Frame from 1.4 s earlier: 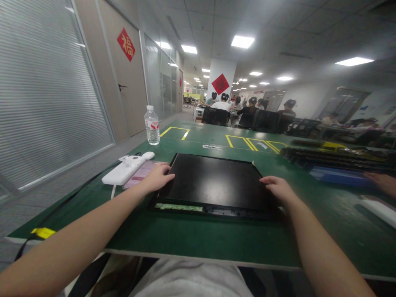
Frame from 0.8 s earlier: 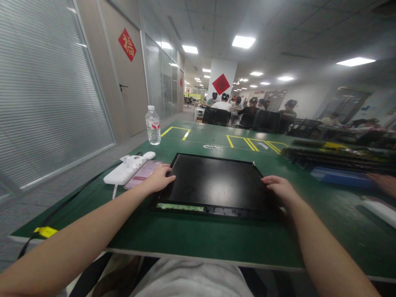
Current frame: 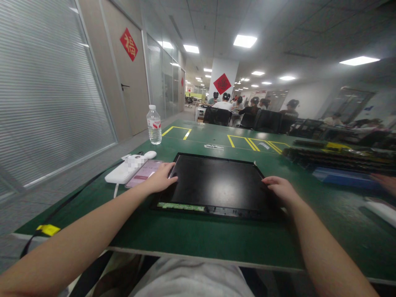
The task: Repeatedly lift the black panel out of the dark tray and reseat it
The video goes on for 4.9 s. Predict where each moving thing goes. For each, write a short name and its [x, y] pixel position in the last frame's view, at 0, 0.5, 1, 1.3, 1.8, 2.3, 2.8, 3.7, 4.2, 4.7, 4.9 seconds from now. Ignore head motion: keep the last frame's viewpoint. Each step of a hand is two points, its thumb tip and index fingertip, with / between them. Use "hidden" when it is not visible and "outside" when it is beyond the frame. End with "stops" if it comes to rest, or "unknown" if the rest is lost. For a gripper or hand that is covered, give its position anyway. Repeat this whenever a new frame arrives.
left hand: [178, 177]/[176, 168] [179, 198]/[187, 179] [176, 201]/[191, 183] [176, 201]/[191, 186] [178, 200]/[190, 186] [169, 175]/[179, 172] [167, 178]/[180, 174] [166, 178]/[181, 176] [166, 178]/[178, 179] [167, 178]/[179, 174] [169, 178]/[178, 171]
right hand: [268, 188]/[261, 182] [268, 185]/[262, 182] [260, 186]/[255, 182] [261, 186]/[255, 183] [261, 186]/[255, 183] [267, 185]/[261, 180] [272, 193]/[262, 183] stops

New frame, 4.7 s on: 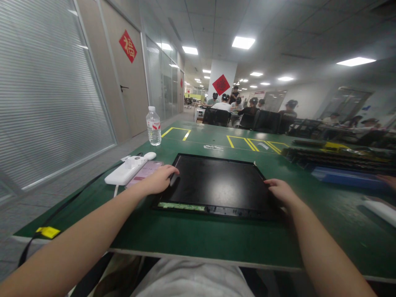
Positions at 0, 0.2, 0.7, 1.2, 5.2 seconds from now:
flat black panel: [217, 181] [217, 181] [215, 181] [214, 178] [282, 171]
left hand: [167, 179]/[179, 175] [169, 178]/[178, 172] [167, 178]/[177, 171] [170, 172]/[176, 160] [183, 184]/[187, 179]
right hand: [270, 191]/[262, 183] [270, 191]/[262, 183] [269, 191]/[261, 183] [268, 190]/[261, 184] [309, 178]/[312, 178]

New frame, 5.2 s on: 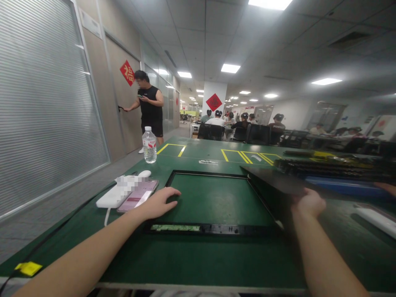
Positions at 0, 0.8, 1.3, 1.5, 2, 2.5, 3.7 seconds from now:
left hand: [179, 202]/[183, 196] [178, 204]/[182, 199] [178, 204]/[182, 200] [178, 204]/[182, 200] [178, 205]/[182, 199] [170, 202]/[180, 198] [165, 203]/[181, 199]
right hand: [301, 188]/[304, 188] [291, 191]/[297, 189] [289, 195]/[295, 193] [289, 194]/[294, 193] [288, 194]/[294, 192] [288, 195]/[293, 192] [285, 186]/[285, 181]

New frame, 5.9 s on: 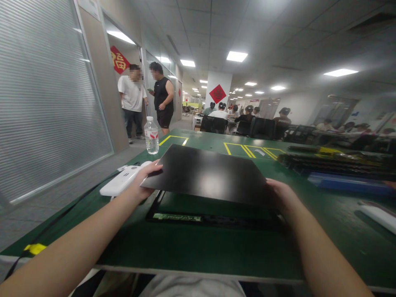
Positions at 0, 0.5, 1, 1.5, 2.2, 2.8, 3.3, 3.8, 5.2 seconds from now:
flat black panel: [211, 174] [205, 174] [205, 177] [208, 180] [212, 182] [213, 183] stops
left hand: [164, 168]/[169, 157] [165, 166]/[163, 156] [167, 168]/[166, 159] [172, 172]/[170, 164] [176, 175]/[173, 168] [175, 177]/[174, 169] [176, 178]/[175, 170] [176, 179]/[175, 170] [176, 179]/[173, 173]

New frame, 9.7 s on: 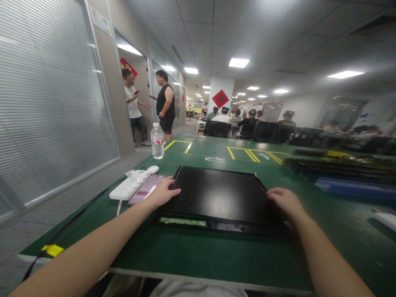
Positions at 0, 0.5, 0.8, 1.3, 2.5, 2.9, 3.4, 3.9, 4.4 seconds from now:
left hand: [182, 190]/[180, 187] [181, 193]/[179, 190] [181, 194]/[178, 191] [180, 195]/[177, 190] [182, 202]/[186, 191] [178, 212]/[189, 196] [175, 218]/[190, 195] [175, 216]/[191, 199] [180, 212]/[189, 195]
right hand: [271, 196]/[267, 196] [271, 196]/[267, 195] [271, 196]/[267, 195] [272, 196]/[267, 195] [267, 195]/[263, 194] [264, 198]/[257, 193] stops

